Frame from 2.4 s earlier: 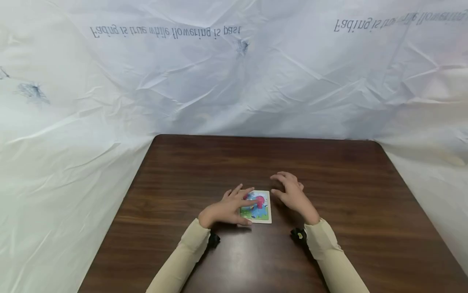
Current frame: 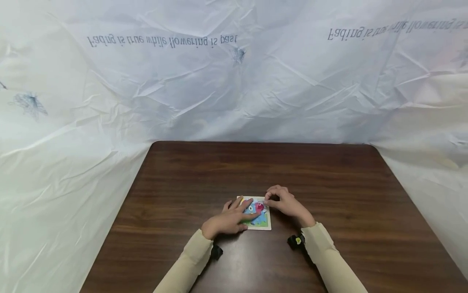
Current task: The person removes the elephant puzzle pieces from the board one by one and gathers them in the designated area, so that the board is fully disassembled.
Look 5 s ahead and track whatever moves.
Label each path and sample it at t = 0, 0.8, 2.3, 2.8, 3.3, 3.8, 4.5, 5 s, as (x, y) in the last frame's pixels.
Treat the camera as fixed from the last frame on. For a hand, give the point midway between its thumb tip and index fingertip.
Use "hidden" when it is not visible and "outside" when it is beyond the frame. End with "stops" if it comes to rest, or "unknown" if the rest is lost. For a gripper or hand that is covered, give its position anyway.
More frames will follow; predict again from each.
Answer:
white and pink corner puzzle piece: (263, 204) (277, 198) (303, 206) stops
right hand: (268, 204) (284, 197) (309, 204) (308, 194) (285, 188) (261, 201) (256, 206) (258, 203)

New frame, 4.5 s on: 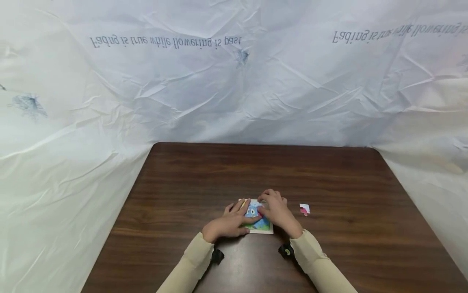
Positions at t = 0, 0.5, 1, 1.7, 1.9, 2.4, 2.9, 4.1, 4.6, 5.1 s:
light blue edge puzzle piece with pink spot: (255, 204) (255, 204) (255, 203) (269, 199) (277, 199) (289, 205) stops
right hand: (258, 208) (260, 206) (260, 204) (277, 199) (285, 199) (296, 204) (295, 205) (278, 195) (259, 202) (253, 209)

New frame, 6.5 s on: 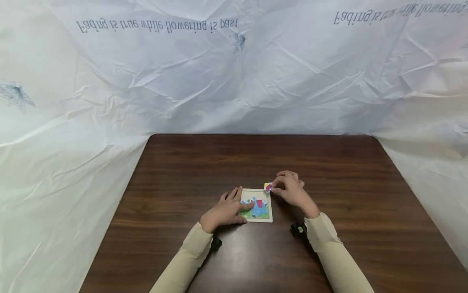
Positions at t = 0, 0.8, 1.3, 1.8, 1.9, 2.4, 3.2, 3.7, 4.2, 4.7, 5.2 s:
yellow and pink corner puzzle piece: (268, 188) (275, 196) stops
pink and blue edge puzzle piece: (263, 204) (263, 204) (263, 204) (263, 204) (263, 204) (264, 204) (264, 205) (264, 205) (291, 204) (307, 209) (307, 213)
right hand: (275, 190) (280, 200) (269, 204) (269, 206) (268, 206) (269, 207) (270, 206) (271, 206) (300, 202) (314, 207) (315, 209)

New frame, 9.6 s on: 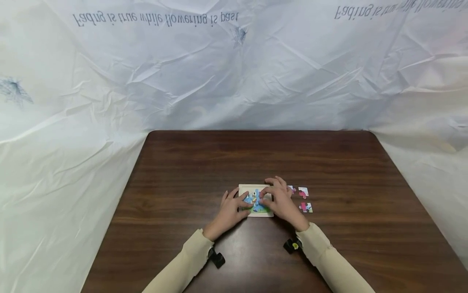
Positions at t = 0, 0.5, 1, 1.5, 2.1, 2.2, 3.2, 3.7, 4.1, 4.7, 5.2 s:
blue puzzle piece with elephant eyes: (256, 196) (267, 197) (279, 199) (288, 204) stops
right hand: (262, 203) (274, 204) (286, 206) (296, 209) (296, 208) (295, 208) (267, 202) (253, 202) stops

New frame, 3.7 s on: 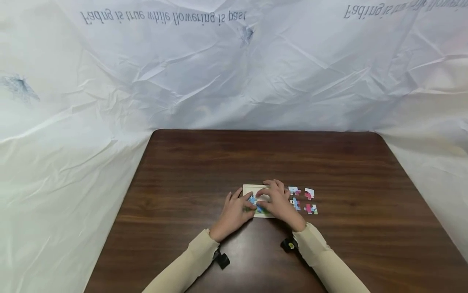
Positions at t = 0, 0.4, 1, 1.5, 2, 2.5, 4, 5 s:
blue puzzle piece with elephant trunk: (252, 199) (252, 200) (250, 201) (251, 201) (257, 198) (263, 197) (284, 206) (283, 204)
right hand: (258, 203) (256, 203) (254, 203) (257, 202) (264, 200) (272, 199) (293, 209) (275, 209)

